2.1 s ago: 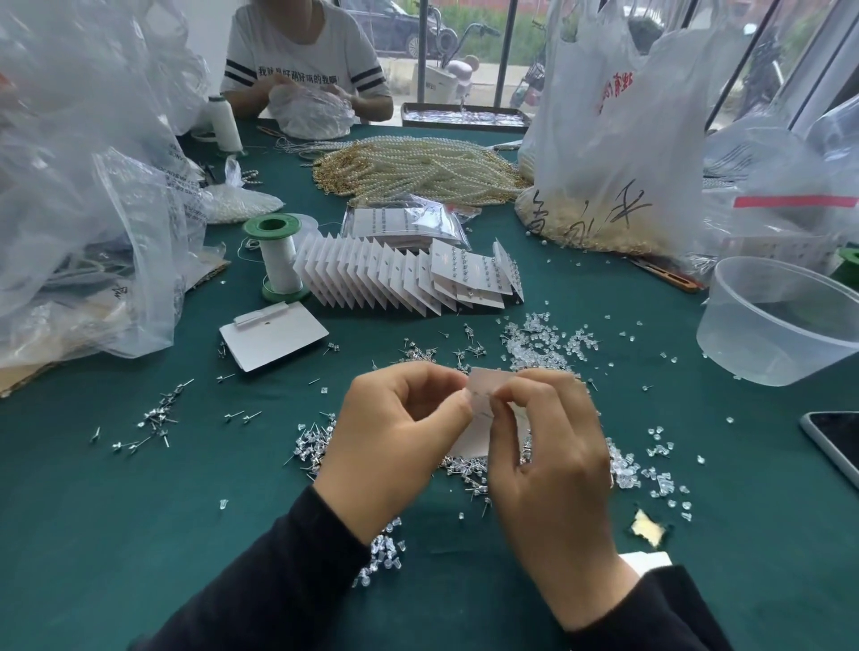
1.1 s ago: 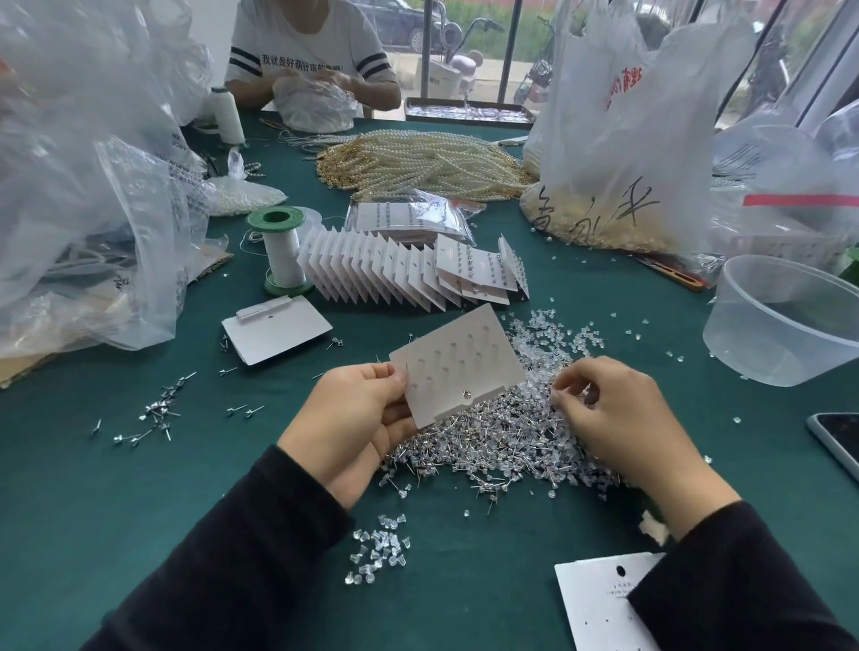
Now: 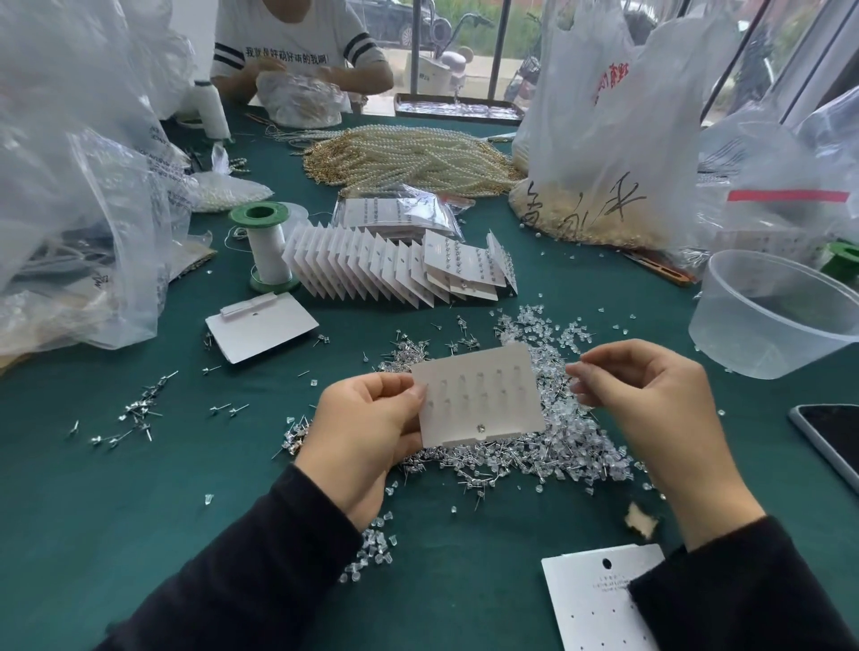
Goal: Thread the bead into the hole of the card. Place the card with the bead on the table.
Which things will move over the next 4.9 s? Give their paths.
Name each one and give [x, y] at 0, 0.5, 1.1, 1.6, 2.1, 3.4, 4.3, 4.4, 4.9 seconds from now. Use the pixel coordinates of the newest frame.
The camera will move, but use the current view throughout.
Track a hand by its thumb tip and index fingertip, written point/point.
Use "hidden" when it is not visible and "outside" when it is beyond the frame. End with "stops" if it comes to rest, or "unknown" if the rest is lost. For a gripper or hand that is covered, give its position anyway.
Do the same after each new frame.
white earring card filled with studs: [478, 395] [463, 407] [469, 417] [472, 426] [477, 427] [478, 427] [484, 359] [493, 366] [498, 357]
left hand: [425, 385]/[430, 385] [439, 387]/[440, 385] [440, 391]/[441, 391] [446, 397]/[455, 402] [447, 401]/[454, 401] [449, 396]/[461, 408] [463, 406]/[458, 401] [471, 410]/[460, 401] [494, 333]/[500, 326]
right hand: [571, 364]/[575, 363] [455, 395]/[457, 395] [460, 399]/[463, 405] [461, 404]/[470, 422] [468, 408]/[469, 406] [469, 402]/[462, 403] [554, 345]/[500, 345] [513, 381]/[493, 362] [566, 344]/[547, 317]

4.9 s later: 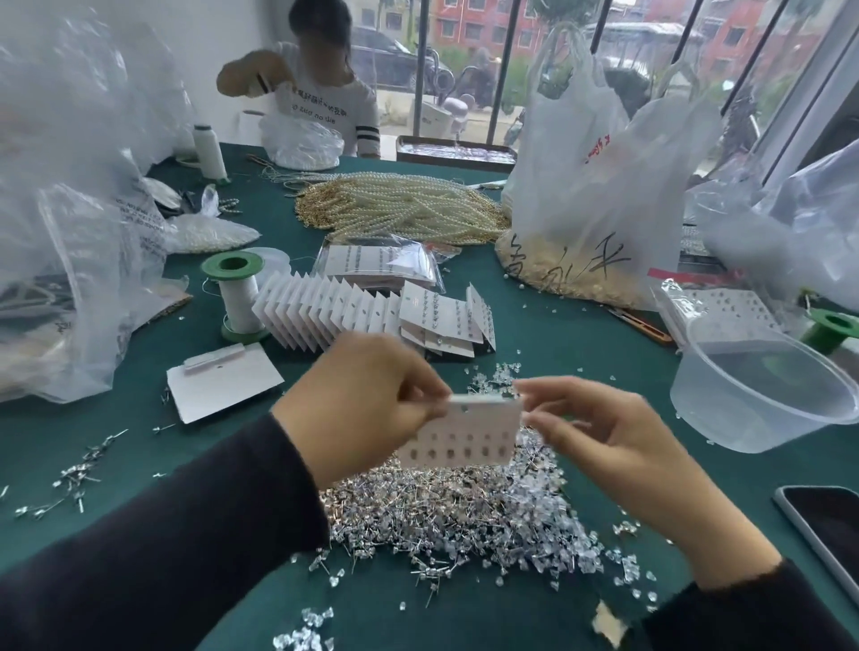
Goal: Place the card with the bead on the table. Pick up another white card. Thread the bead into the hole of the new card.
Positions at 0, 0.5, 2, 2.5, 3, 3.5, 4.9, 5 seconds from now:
white earring card filled with studs: [460, 431] [427, 297] [410, 321] stops
white earring card with punched holes: [224, 383] [224, 383] [250, 381] [424, 354] [526, 385] [523, 400] [543, 398] [552, 398]
left hand: [453, 408]/[461, 399] [423, 298]/[410, 302] [245, 406]/[243, 391] [405, 359]/[402, 357] [528, 448]/[503, 417] [477, 451]/[471, 454] [470, 569]/[457, 512] [480, 600]/[446, 556]
right hand: [529, 423]/[510, 391] [560, 407]/[548, 404] [561, 410]/[548, 414] [550, 422]/[542, 429] [558, 394]/[554, 390] [560, 395]/[556, 394] [579, 388]/[578, 390] [590, 392]/[587, 392]

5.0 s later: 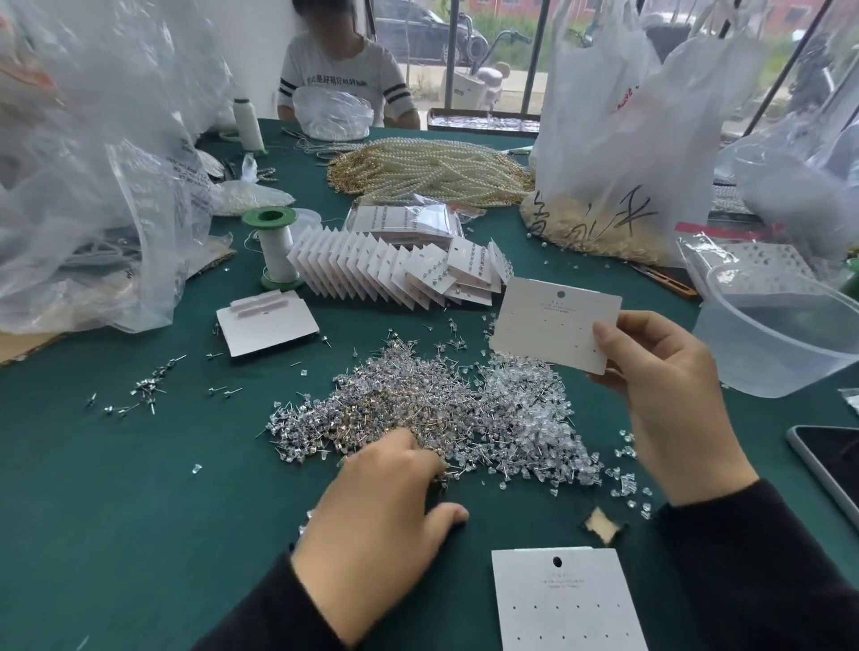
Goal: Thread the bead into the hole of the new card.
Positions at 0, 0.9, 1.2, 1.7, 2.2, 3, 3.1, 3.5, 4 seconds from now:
white earring card with punched holes: [556, 325] [551, 384] [540, 396] [537, 404] [544, 405] [460, 342] [439, 344] [428, 349] [445, 357]
left hand: [482, 494]/[455, 464] [499, 373]/[496, 386] [487, 364]/[485, 369] [479, 367]/[477, 372] [488, 381]/[483, 384] [457, 374]/[460, 376] [452, 378]/[452, 374] [454, 378]/[457, 387] [465, 389]/[467, 398]
right hand: [593, 320]/[590, 318] [584, 391]/[580, 390] [587, 398]/[567, 391] [583, 403]/[562, 394] [589, 398]/[574, 393] [573, 412]/[567, 401] [548, 436]/[542, 422] [559, 414]/[562, 418] [560, 419]/[559, 420]

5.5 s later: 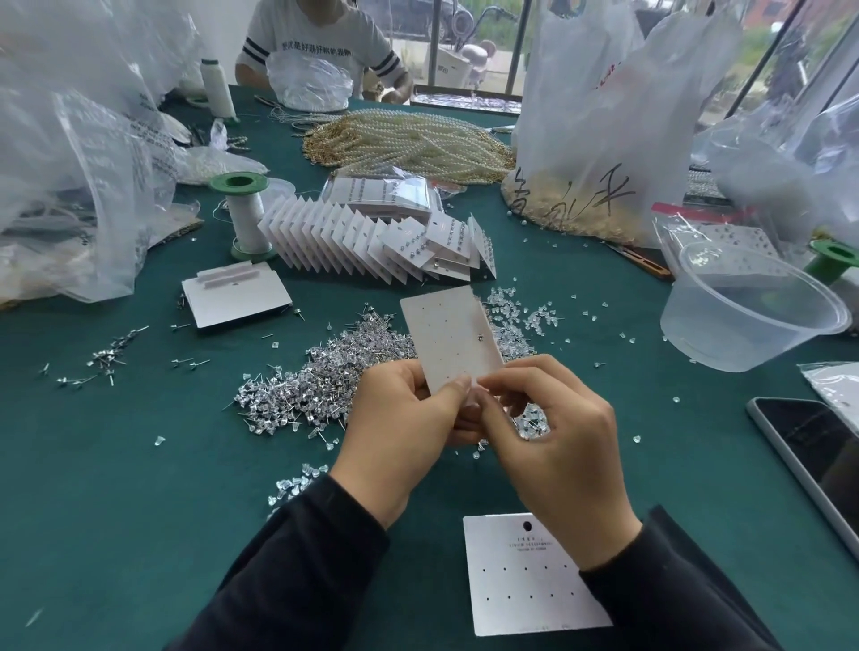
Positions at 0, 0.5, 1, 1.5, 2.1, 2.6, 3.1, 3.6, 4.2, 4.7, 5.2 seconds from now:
white earring card with punched holes: [451, 340] [458, 343] [540, 325] [530, 349] [489, 377] [490, 379] [499, 371] [516, 381] [459, 366] [446, 397] [461, 399]
left hand: [469, 374]/[482, 385] [465, 381]/[475, 391] [460, 365]/[440, 399] [435, 450]/[422, 459] [493, 364]/[501, 321] [478, 364]/[489, 331] [488, 363]/[486, 322] [503, 406]/[515, 357] [453, 346]/[460, 371] [432, 364]/[450, 379] [464, 374]/[434, 416]
right hand: [482, 389]/[478, 386] [482, 394]/[479, 401] [529, 365]/[524, 369] [562, 358]/[544, 346] [507, 385]/[487, 371] [513, 386]/[486, 371] [504, 388]/[478, 367] [507, 387]/[471, 386] [560, 372]/[544, 370] [533, 399]/[534, 403] [480, 381]/[480, 381]

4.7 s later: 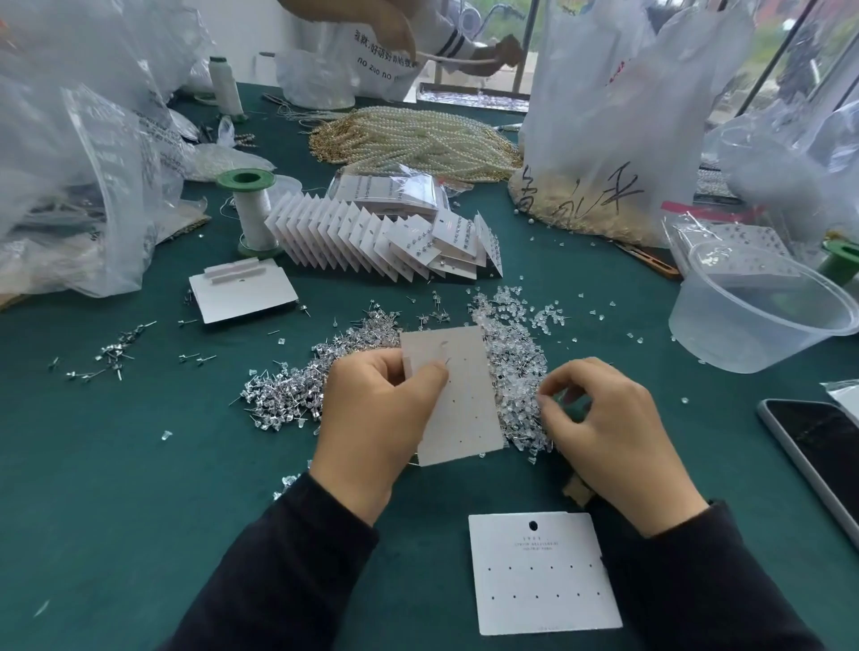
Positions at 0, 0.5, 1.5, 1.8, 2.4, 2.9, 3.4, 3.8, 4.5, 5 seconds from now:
white earring card with punched holes: [452, 395] [468, 397] [475, 393] [475, 400] [477, 402] [550, 375] [550, 386] [531, 400] [532, 384] [469, 371]
left hand: [439, 362]/[456, 377] [471, 372]/[439, 414] [473, 382]/[440, 426] [477, 381]/[446, 422] [479, 377]/[453, 405] [440, 387]/[446, 383] [446, 420]/[453, 426] [494, 363]/[502, 363] [503, 414]/[511, 367] [467, 368]/[462, 373]
right hand: [540, 398]/[540, 402] [486, 379]/[487, 379] [495, 377]/[489, 381] [497, 380]/[488, 380] [489, 382]/[486, 384] [554, 348]/[554, 343] [525, 383]/[504, 352] [527, 380]/[498, 363] [534, 374]/[507, 360] [568, 404]/[557, 404]

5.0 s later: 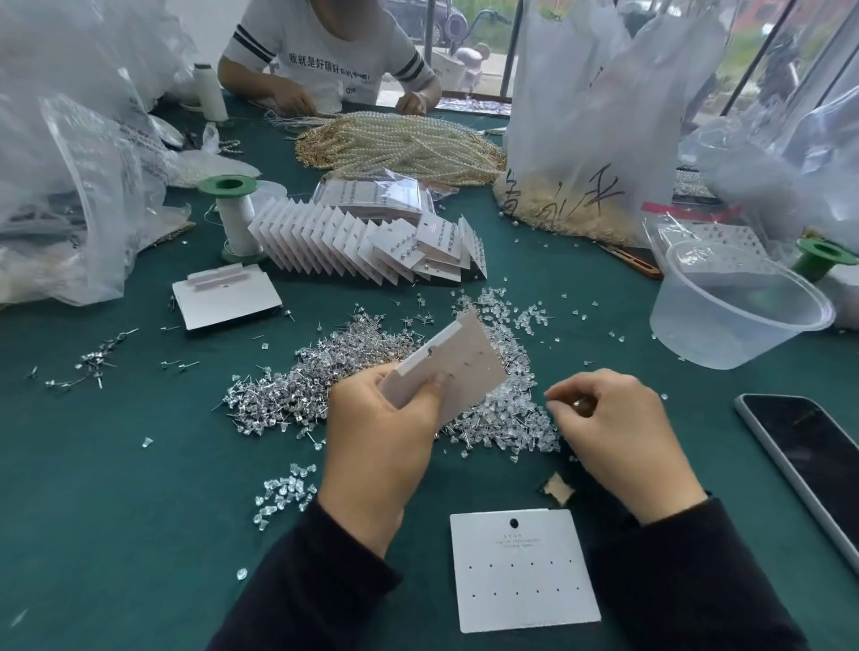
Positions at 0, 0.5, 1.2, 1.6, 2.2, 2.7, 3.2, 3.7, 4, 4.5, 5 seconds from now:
white earring card with punched holes: [448, 372] [449, 384] [443, 379] [442, 383] [441, 382] [467, 378] [555, 362] [540, 374] [535, 377] [514, 392] [503, 398]
left hand: [447, 369]/[441, 374] [451, 380]/[441, 379] [456, 379]/[453, 386] [456, 380]/[453, 378] [461, 382]/[464, 376] [462, 358]/[486, 356] [441, 436]/[432, 441] [412, 397]/[427, 402] [433, 397]/[438, 390] [472, 398]/[476, 368] [501, 409]/[502, 406]
right hand: [549, 403]/[539, 403] [538, 390]/[537, 391] [465, 389]/[462, 391] [464, 387]/[457, 388] [470, 381]/[466, 386] [494, 366]/[489, 370] [539, 356]/[537, 345] [532, 375]/[509, 351] [524, 377]/[503, 355] [502, 392]/[469, 370] [479, 423]/[465, 380]

